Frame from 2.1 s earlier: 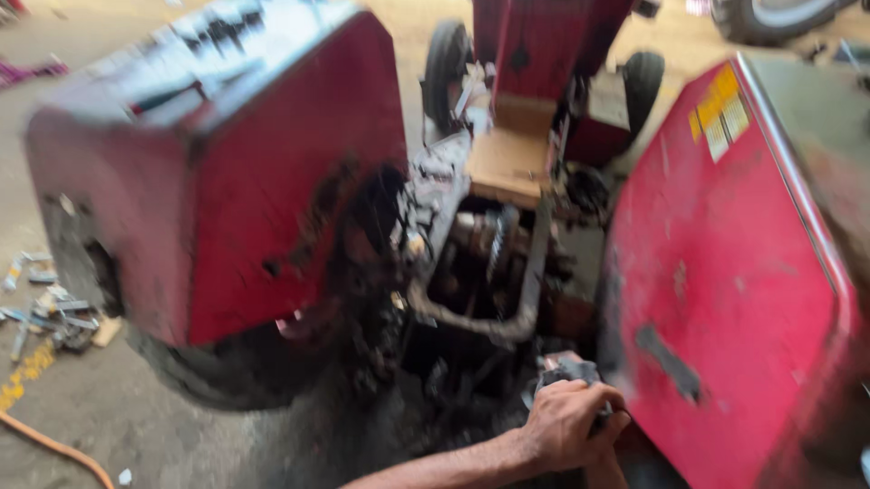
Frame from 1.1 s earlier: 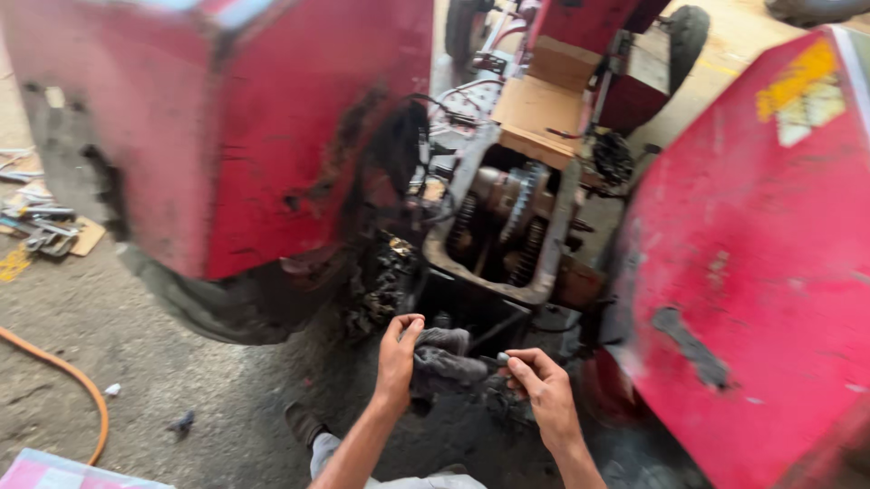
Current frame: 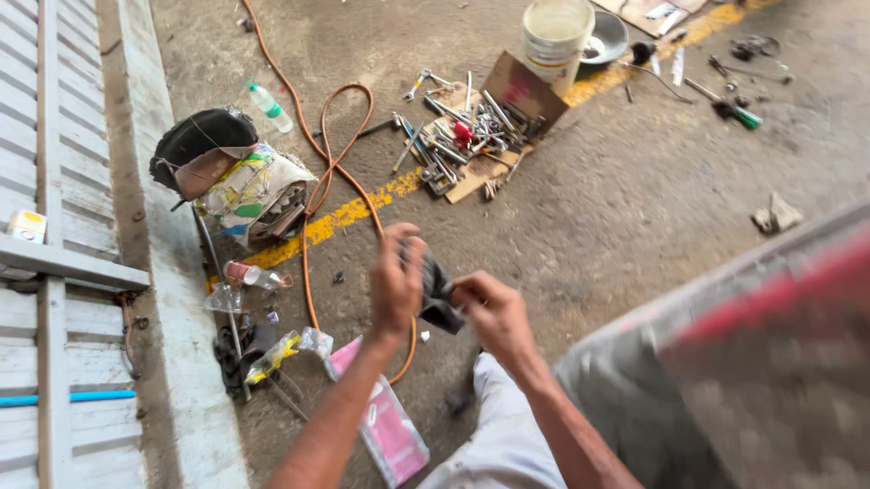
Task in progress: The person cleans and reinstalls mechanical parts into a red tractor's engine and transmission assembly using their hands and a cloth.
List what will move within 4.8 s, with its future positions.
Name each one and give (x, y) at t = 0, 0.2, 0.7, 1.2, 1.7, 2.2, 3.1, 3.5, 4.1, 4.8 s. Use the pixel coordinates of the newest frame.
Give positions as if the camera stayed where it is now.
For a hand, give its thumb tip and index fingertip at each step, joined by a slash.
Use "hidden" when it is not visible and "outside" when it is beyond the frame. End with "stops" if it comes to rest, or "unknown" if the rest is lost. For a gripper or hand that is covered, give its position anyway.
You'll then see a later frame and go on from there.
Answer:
gray cloth rag: (435, 292) (402, 170) (543, 61) (680, 40) outside outside outside outside outside outside
small metal plug: (577, 235) (483, 115) (660, 13) outside outside outside outside outside hidden hidden
left hand: (414, 245)/(409, 234) (382, 104)/(385, 102) outside outside outside outside outside outside outside outside
right hand: (461, 301)/(453, 294) (496, 121)/(489, 118) outside (710, 0)/outside outside outside outside outside outside outside

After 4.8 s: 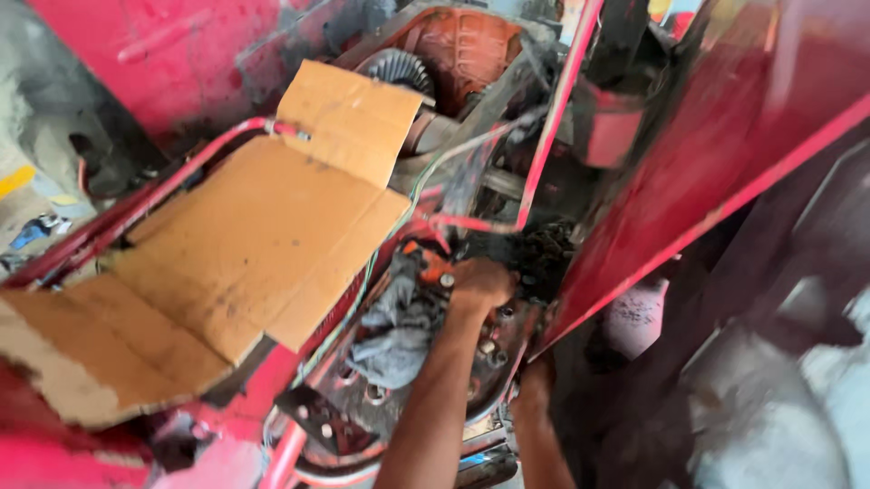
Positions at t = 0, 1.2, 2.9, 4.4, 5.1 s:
right hand: (535, 347)/(533, 335) (521, 329)/(521, 306) (523, 329)/(521, 307) (517, 341)/(521, 318) (514, 342)/(509, 318)

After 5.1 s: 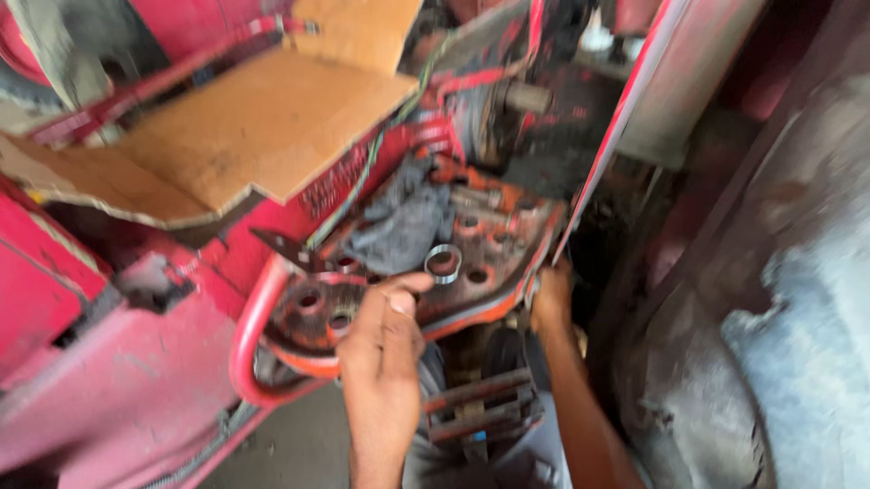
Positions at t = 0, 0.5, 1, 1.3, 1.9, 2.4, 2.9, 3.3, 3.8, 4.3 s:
gray cloth rag: (402, 221) (402, 221) (402, 221) (402, 221) (370, 229) (491, 218) (523, 217) (528, 160) (511, 51) (507, 129)
left hand: (400, 295)/(427, 284) (436, 456)/(441, 439) (537, 350)/(562, 313) (529, 132)/(527, 123) (438, 180)/(432, 174) (507, 153)/(519, 145) (544, 141)/(542, 137) (547, 65)/(563, 79) (532, 94)/(529, 83) (535, 144)/(528, 139)

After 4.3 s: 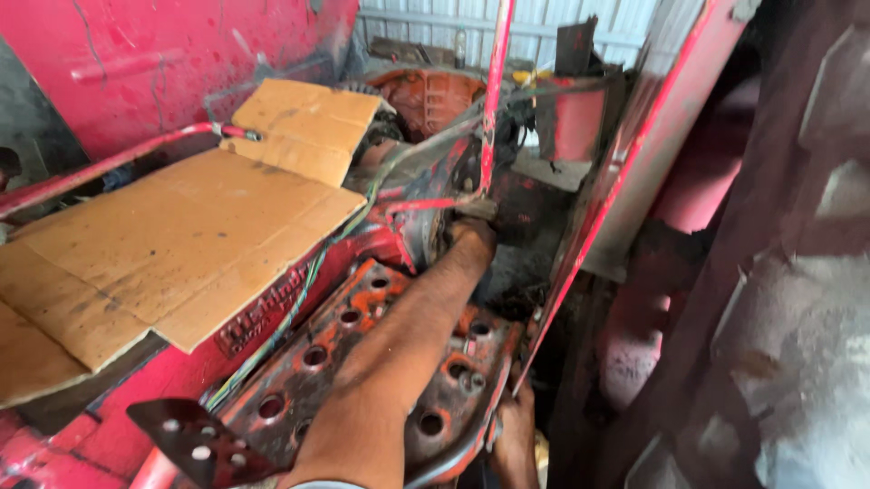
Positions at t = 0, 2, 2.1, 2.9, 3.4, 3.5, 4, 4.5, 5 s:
gray cloth rag: (455, 231) (379, 353) stops
right hand: (497, 382)/(494, 360) (499, 370)/(493, 351) (500, 376)/(493, 353) (486, 209)/(484, 201) (458, 208)/(460, 200) (458, 207)/(460, 202) (458, 204)/(460, 201) (456, 205)/(458, 213) (459, 201)/(463, 209)

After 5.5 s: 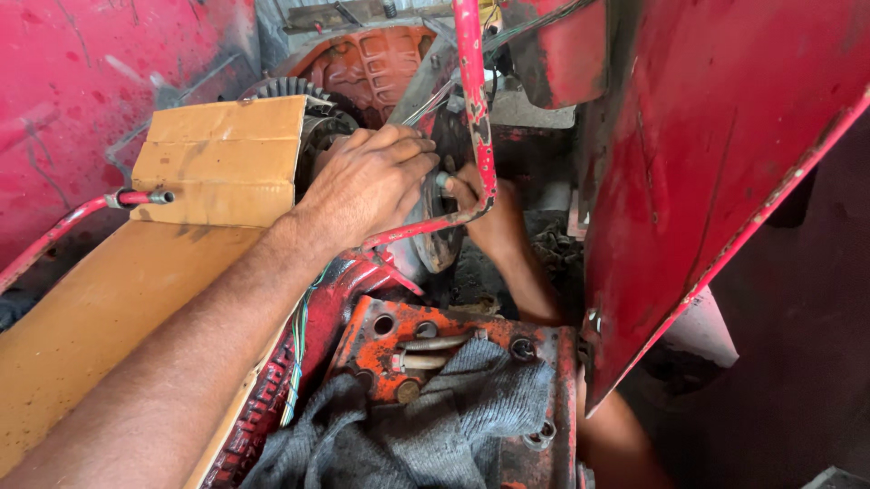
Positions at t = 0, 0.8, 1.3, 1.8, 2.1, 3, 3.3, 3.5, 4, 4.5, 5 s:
right hand: (449, 189)/(459, 198) (448, 177)/(447, 187) (445, 172)/(448, 187) (441, 172)/(446, 188) (445, 173)/(446, 186) (446, 194)/(446, 198) (446, 193)/(447, 199) (447, 192)/(450, 201) (451, 200)/(453, 205) stops

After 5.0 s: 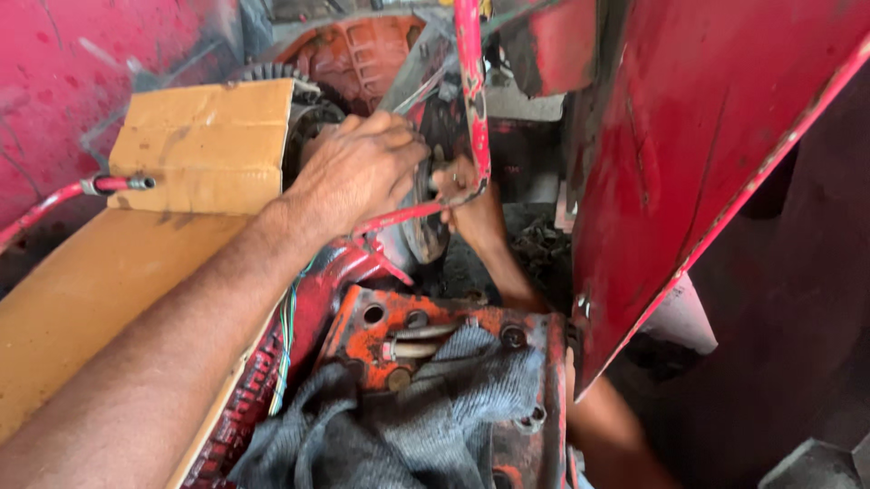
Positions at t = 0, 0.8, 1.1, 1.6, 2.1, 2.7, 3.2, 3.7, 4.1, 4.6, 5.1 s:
right hand: (438, 188)/(440, 191) (430, 181)/(437, 193) (429, 181)/(440, 194) (436, 186)/(438, 193) (434, 189)/(439, 198) (438, 194)/(438, 198) (439, 193)/(437, 195) (442, 200)/(439, 205) (443, 197)/(437, 197) (445, 201)/(440, 197) (450, 210)/(445, 198)

